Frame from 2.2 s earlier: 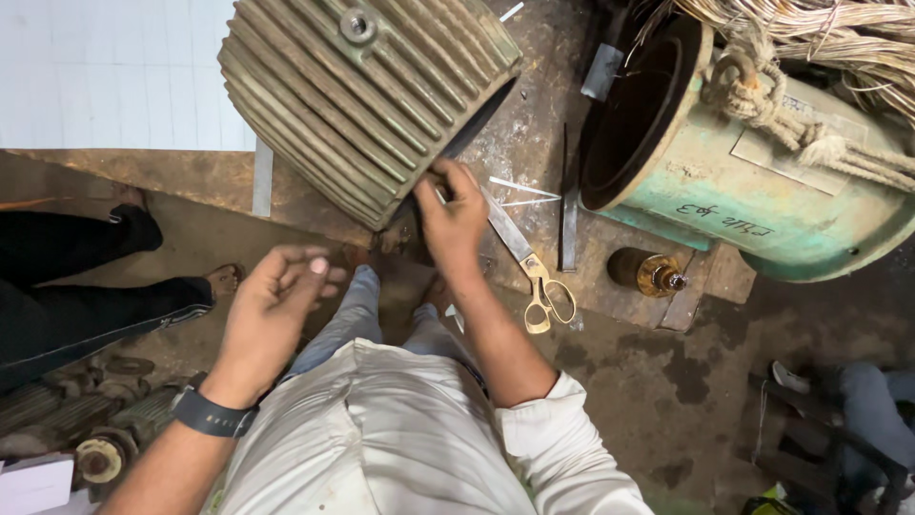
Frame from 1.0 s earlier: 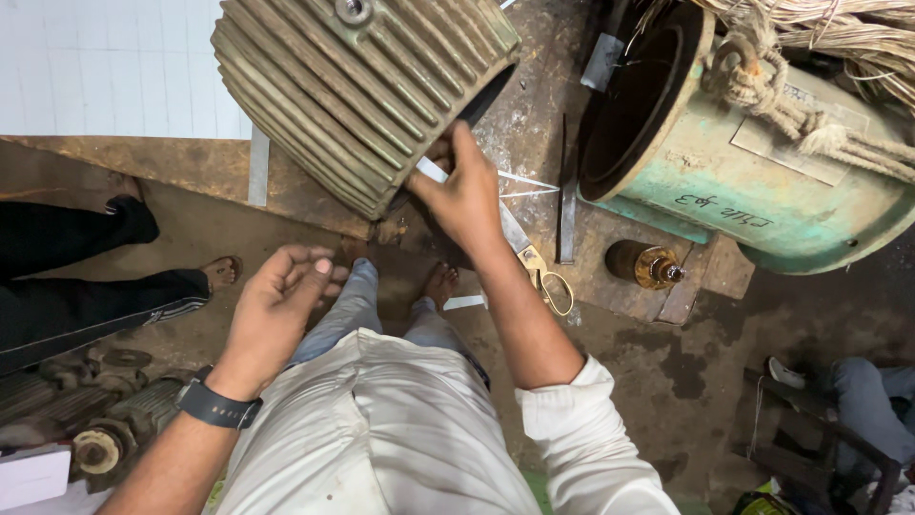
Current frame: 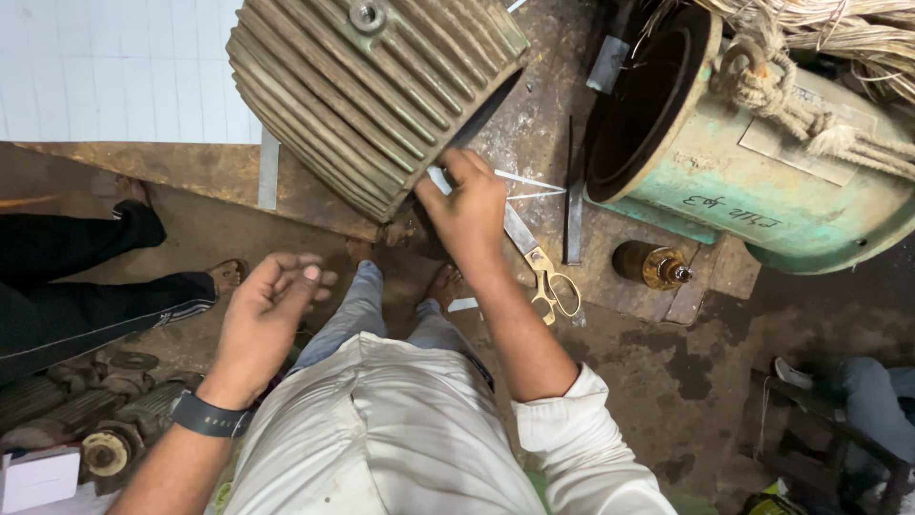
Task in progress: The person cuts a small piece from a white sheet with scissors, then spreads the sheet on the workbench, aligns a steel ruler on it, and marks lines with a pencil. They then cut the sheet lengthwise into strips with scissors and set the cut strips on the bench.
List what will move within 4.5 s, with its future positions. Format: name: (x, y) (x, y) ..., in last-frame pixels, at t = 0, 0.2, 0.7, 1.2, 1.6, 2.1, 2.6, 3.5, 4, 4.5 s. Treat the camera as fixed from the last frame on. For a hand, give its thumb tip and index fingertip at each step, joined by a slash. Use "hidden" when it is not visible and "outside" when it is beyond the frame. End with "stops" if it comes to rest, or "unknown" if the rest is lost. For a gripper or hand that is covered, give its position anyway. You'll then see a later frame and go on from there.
small white strip: (439, 180) (449, 181) (475, 182) (452, 317) (440, 144) (355, 3) outside (337, 74) (411, 149) (474, 203)
brass-handled scissors: (536, 259) (536, 259) (536, 259) (536, 259) (540, 241) (474, 256) (424, 280) (416, 304) (420, 304) (459, 292)
left hand: (313, 276)/(320, 263) (315, 280)/(322, 267) (359, 285)/(367, 273) (427, 308)/(449, 285) (416, 226)/(427, 190) (333, 140)/(358, 14) (257, 138)/outside (321, 212)/(310, 41) (372, 254)/(393, 115) (429, 277)/(467, 168)
right hand: (423, 177)/(438, 160) (436, 167)/(441, 152) (457, 180)/(470, 166) (496, 316)/(497, 290) (555, 301)/(565, 286) (432, 355)/(448, 321) (376, 377)/(401, 329) (374, 358)/(407, 349) (379, 349)/(414, 343) (429, 338)/(449, 320)

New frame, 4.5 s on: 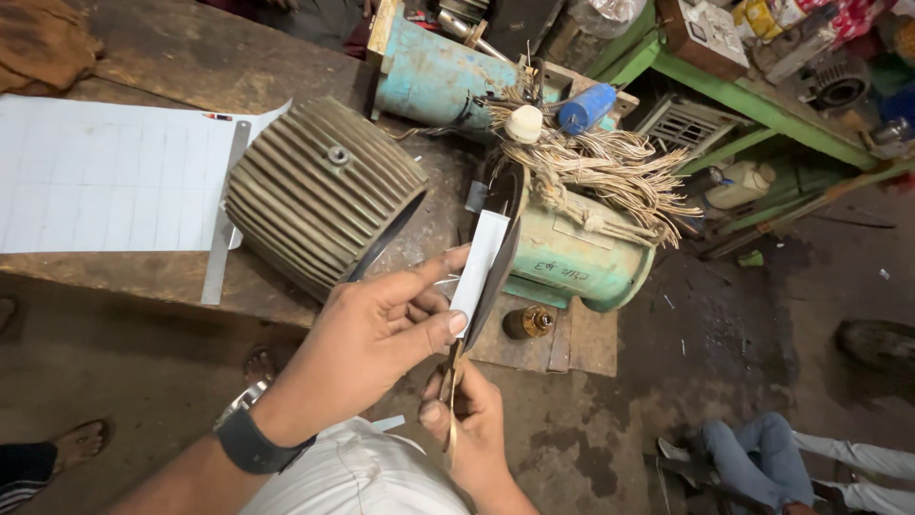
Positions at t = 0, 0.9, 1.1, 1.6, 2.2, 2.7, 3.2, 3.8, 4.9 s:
small white strip: (478, 272) (439, 316) (423, 328) (382, 268) (363, 267) (356, 260) (363, 260) (362, 260) (370, 279)
brass-handled scissors: (456, 353) (460, 322) (419, 300) stops
left hand: (453, 323)/(466, 254) (422, 348)/(430, 335) (409, 352)/(414, 353) (331, 346)/(337, 332) (262, 362)/(271, 353) (264, 368)/(273, 359) (261, 371)/(270, 361) (276, 365)/(284, 354) (313, 341)/(317, 335)
right hand: (426, 408)/(433, 399) (469, 342)/(485, 326) (443, 319)/(435, 315) (373, 271)/(378, 257) (349, 261)/(352, 251) (346, 259)/(357, 236) (352, 260)/(359, 248) (359, 263)/(364, 257) (369, 287)/(383, 294)

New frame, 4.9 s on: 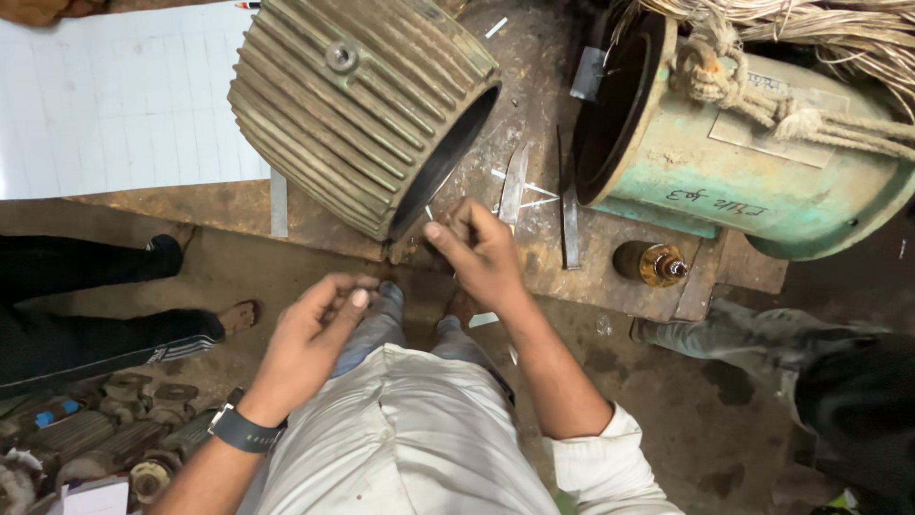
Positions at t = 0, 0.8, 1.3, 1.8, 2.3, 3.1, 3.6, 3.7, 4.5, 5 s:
small white strip: (430, 215) (429, 198) (429, 190) (434, 196) (437, 198) (330, 279) (115, 129) (121, 120) (189, 154) (191, 150)
steel ruler: (279, 197) (279, 197) (279, 197) (279, 197) (279, 197) (279, 197) (124, 93) (152, 99) (265, 139) (287, 153)
left hand: (362, 299)/(371, 287) (337, 304)/(345, 294) (346, 303)/(355, 293) (347, 306)/(356, 296) (347, 305)/(354, 294) (241, 286)/(258, 254) (114, 115)/(110, 105) (125, 104)/(118, 96) (196, 141)/(187, 133) (196, 135)/(189, 129)
right hand: (430, 226)/(449, 233) (418, 194)/(420, 170) (419, 194)/(421, 167) (422, 196)/(430, 162) (422, 199)/(433, 178) (349, 299)/(353, 297) (168, 179)/(173, 166) (185, 179)/(185, 166) (243, 205)/(243, 191) (249, 203)/(248, 189)

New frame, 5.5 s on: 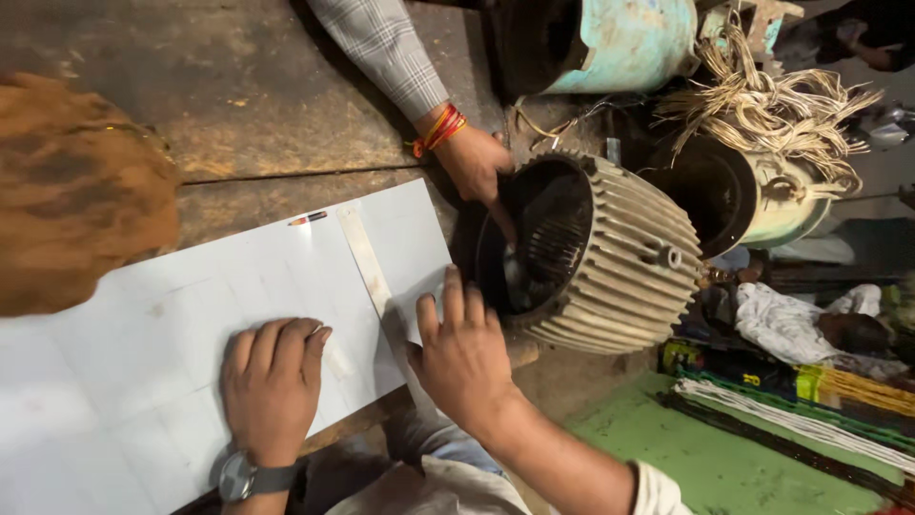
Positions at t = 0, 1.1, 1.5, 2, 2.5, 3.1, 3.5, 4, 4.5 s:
small white strip: (330, 353) (336, 341) (336, 344) (351, 341) (366, 339) (354, 277) (353, 268) stops
steel ruler: (383, 305) (383, 305) (383, 305) (383, 305) (392, 301) (412, 305) (421, 308) (432, 305) (432, 305)
short red and black pencil: (307, 219) (307, 219) (307, 219) (328, 209) (368, 301) (400, 306) (409, 313) (384, 252) (354, 236)
left hand: (325, 331)/(313, 331) (329, 320)/(317, 315) (334, 322)/(322, 313) (344, 315)/(333, 298) (356, 327)/(341, 294) (358, 290)/(346, 252) stops
right hand: (408, 348)/(432, 300) (478, 286)/(474, 244) (462, 289)/(455, 260) (335, 246)/(314, 201) (399, 324)/(374, 304) (419, 326)/(407, 302) (414, 323)/(409, 313) (389, 259)/(390, 248) (367, 244)/(363, 235)

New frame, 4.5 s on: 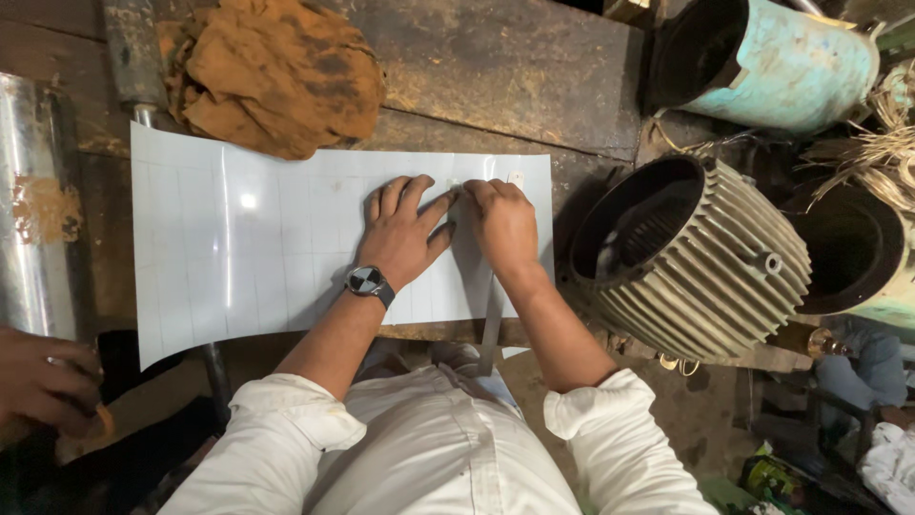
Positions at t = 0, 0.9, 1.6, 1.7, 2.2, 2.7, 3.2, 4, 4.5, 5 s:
small white strip: (453, 209) (475, 312) (475, 312) (476, 313) (474, 311) (475, 316) hidden hidden hidden hidden
steel ruler: (499, 278) (499, 278) (499, 278) (499, 278) (499, 278) (499, 278) (492, 261) (470, 243) stops
short red and black pencil: (462, 189) (492, 273) (491, 282) (489, 284) (486, 287) (479, 290) (488, 297) (502, 310) stops
left hand: (448, 232)/(449, 199) (473, 326)/(473, 293) (471, 325)/(471, 293) (472, 325)/(473, 292) (471, 326)/(472, 293) (468, 328)/(468, 296) (424, 264)/(405, 236) (480, 247)/(466, 177) (482, 264)/(467, 179) (470, 276)/(460, 179)
right hand: (470, 197)/(469, 189) (505, 282)/(503, 272) (501, 290)/(502, 277) (500, 292)/(502, 277) (495, 295)/(495, 283) (493, 297)/(490, 284) (489, 277)/(486, 259) (486, 333)/(517, 302) stops

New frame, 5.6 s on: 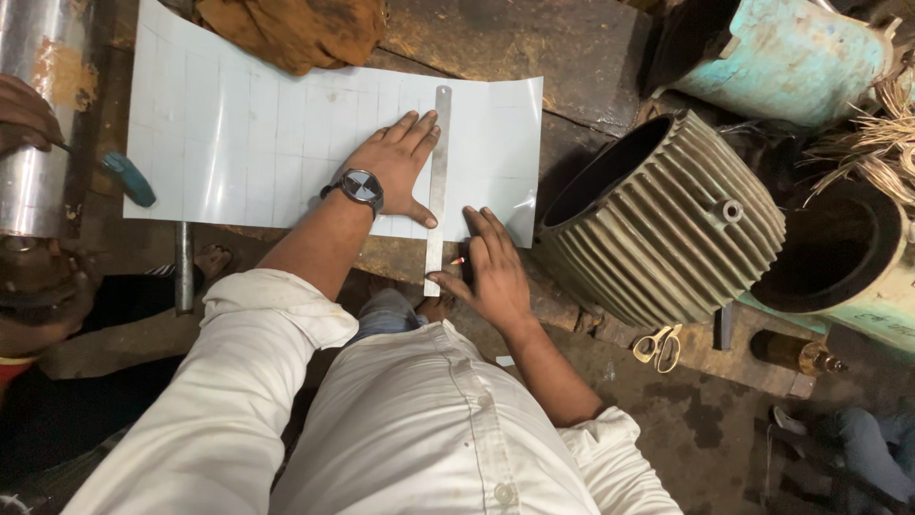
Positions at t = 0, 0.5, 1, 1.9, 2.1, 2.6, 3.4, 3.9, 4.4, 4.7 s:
small white strip: hidden hidden hidden hidden hidden (439, 169) (453, 129) (450, 125) stops
steel ruler: (437, 192) (437, 191) (439, 189) (440, 185) (433, 175) (472, 181) (468, 181) (458, 177) stops
short red and black pencil: (457, 260) (469, 244) (460, 220) (429, 191) (422, 184) (450, 205) (447, 206) (464, 153) (456, 101) hidden
left hand: (430, 229)/(433, 126) (430, 227)/(432, 126) (431, 227)/(435, 127) (434, 224)/(436, 128) (403, 179)/(394, 141) (434, 173)/(437, 148) (447, 143)/(453, 110) stops
right hand: (434, 276)/(473, 250) (468, 244)/(474, 221) (463, 234)/(457, 216) (457, 249)/(459, 228) (429, 200)/(427, 176) (455, 213)/(453, 199) (449, 215)/(450, 208) (466, 152)/(470, 147) (461, 105)/(459, 92) (454, 149)/(462, 143)

